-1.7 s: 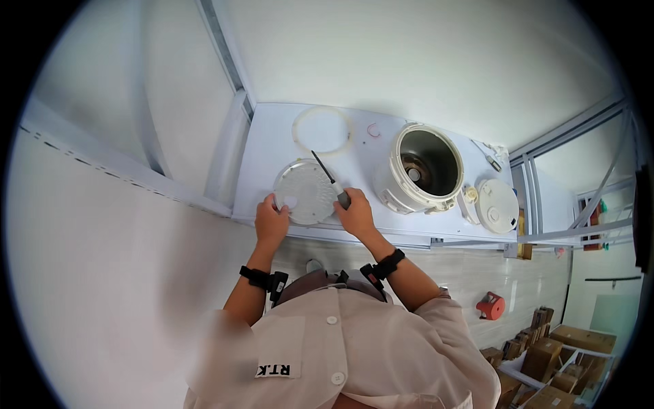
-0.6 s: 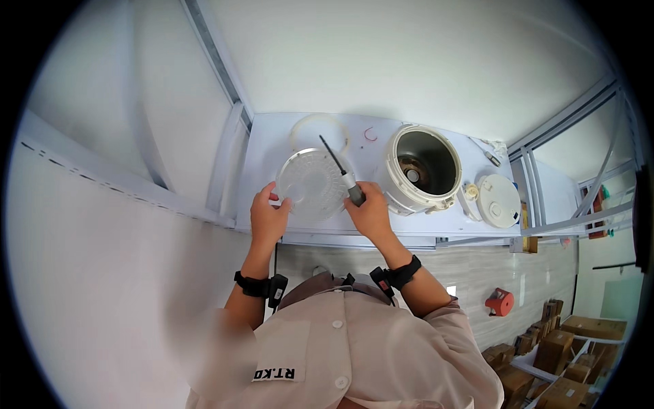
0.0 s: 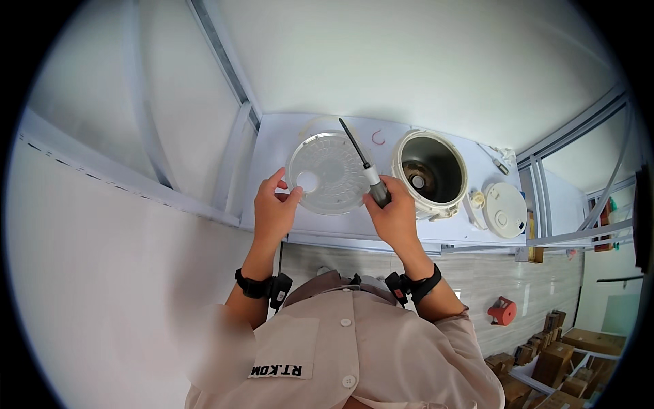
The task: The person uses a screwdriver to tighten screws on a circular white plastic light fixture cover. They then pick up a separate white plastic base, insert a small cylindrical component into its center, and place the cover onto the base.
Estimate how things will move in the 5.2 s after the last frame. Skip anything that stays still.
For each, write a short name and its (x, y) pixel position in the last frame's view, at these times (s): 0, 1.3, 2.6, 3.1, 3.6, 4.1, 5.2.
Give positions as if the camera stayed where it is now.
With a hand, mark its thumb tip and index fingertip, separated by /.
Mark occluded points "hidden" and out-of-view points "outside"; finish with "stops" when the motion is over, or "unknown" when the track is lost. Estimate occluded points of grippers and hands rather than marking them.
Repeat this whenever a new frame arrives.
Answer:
round silver plate with a hole: (328, 173) (424, 169) stops
large gray-handled screwdriver: (369, 170) (461, 168) (456, 157) (460, 157) (466, 166) (463, 164) (459, 166)
left hand: (298, 190)/(283, 170) (387, 179)/(373, 158) (397, 188)/(380, 161) (388, 176)/(373, 160) (399, 193)/(378, 159) (404, 191)/(380, 166) (407, 195)/(383, 169)
right hand: (367, 196)/(377, 180) (458, 192)/(461, 182) (457, 179)/(459, 165) (459, 177)/(465, 165) (462, 187)/(467, 177) (458, 186)/(464, 177) (457, 189)/(461, 176)

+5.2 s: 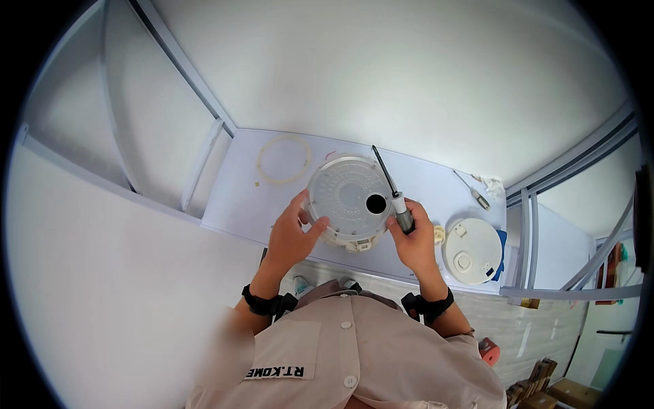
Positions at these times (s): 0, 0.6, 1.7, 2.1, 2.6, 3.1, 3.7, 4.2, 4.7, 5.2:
large gray-handled screwdriver: (396, 196) (396, 201) (388, 188) (392, 190) (394, 189) (402, 181) (406, 194) (409, 200) (384, 230) (338, 274)
left hand: (324, 222)/(306, 193) (314, 212)/(301, 188) (323, 225)/(306, 200) (322, 225)/(305, 200) (321, 223)/(305, 200) (338, 222)/(337, 211) (360, 225)/(359, 223) (350, 208)/(350, 208) (329, 225)/(330, 219) (282, 253)/(285, 248)
right hand: (389, 221)/(398, 207) (390, 224)/(397, 208) (390, 214)/(397, 196) (390, 215)/(396, 198) (390, 214)/(397, 197) (394, 204)/(402, 193) (397, 218)/(406, 207) (400, 224)/(407, 211) (387, 251)/(390, 232) (351, 293)/(351, 274)

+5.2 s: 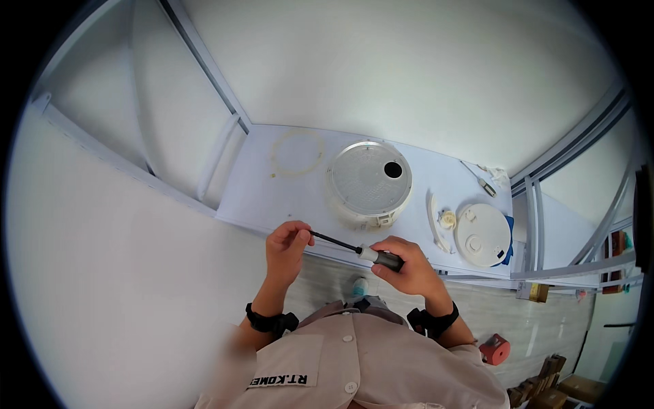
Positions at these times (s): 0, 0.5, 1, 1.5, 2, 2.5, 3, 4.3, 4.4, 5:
large gray-handled screwdriver: (361, 251) (328, 295) (358, 307) (427, 270) (447, 221) (428, 202) (419, 198) (403, 197) stops
left hand: (304, 231)/(308, 228) (270, 278)/(272, 273) (293, 297)/(295, 291) (361, 275)/(361, 270) (389, 236)/(388, 229) (386, 222)/(383, 210) (385, 228)/(383, 212) (381, 218)/(383, 212) stops
right hand: (373, 269)/(373, 249) (353, 310)/(357, 289) (395, 312)/(409, 292) (473, 269)/(477, 241) (483, 218)/(490, 193) (447, 208)/(460, 176) (430, 196)/(444, 162) (400, 198)/(410, 147) (402, 196)/(410, 148) (411, 190)/(420, 147)

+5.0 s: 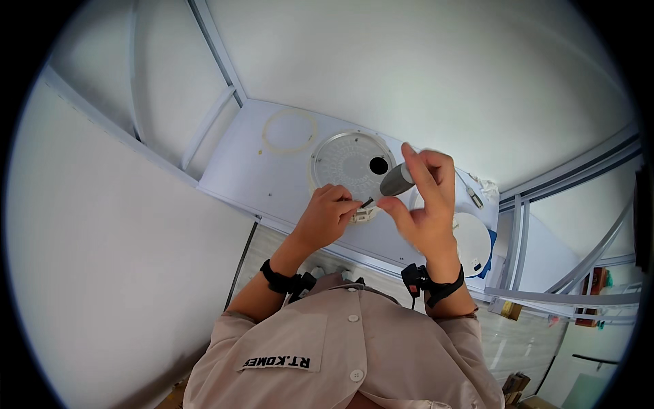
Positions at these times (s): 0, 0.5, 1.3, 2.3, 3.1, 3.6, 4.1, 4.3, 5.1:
left hand: (354, 209)/(360, 206) (352, 213)/(359, 209) (357, 225)/(361, 206) stops
right hand: (388, 189)/(403, 147) (376, 196)/(385, 157) (386, 210)/(400, 176) (375, 208)/(387, 161) (373, 205)/(385, 156) (375, 200)/(386, 155) (371, 202)/(374, 166) (376, 199)/(384, 166) (374, 194)/(394, 146)

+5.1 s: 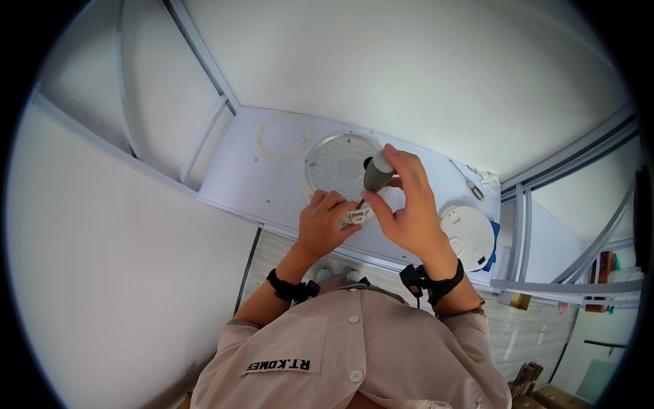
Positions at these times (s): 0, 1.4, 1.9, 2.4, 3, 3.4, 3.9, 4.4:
large gray-handled screwdriver: (371, 187) (374, 211) (369, 214) (406, 214) (418, 203) (412, 202) (401, 205) (389, 204)
left hand: (355, 227)/(357, 206) (341, 206)/(336, 206) (344, 204)/(340, 203) (345, 195)/(349, 192) (347, 209)/(350, 201) (343, 211)/(346, 203) (356, 217)/(361, 204) (357, 219)/(362, 204)
right hand: (368, 196)/(383, 146) (363, 216)/(373, 203) (356, 218)/(367, 206) (412, 213)/(422, 185) (462, 210)/(471, 177) (454, 206)/(463, 174) (418, 210)/(449, 167) (386, 214)/(412, 172)

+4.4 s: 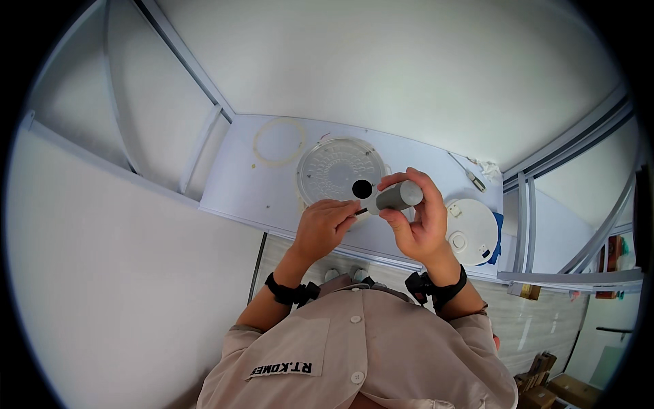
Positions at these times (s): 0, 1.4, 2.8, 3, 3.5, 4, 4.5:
right hand: (378, 214)/(400, 169) (371, 200)/(377, 156) (371, 200)/(378, 150) (371, 207)/(375, 157) (369, 205)/(369, 162) (370, 203)/(365, 172) (374, 198)/(374, 167)

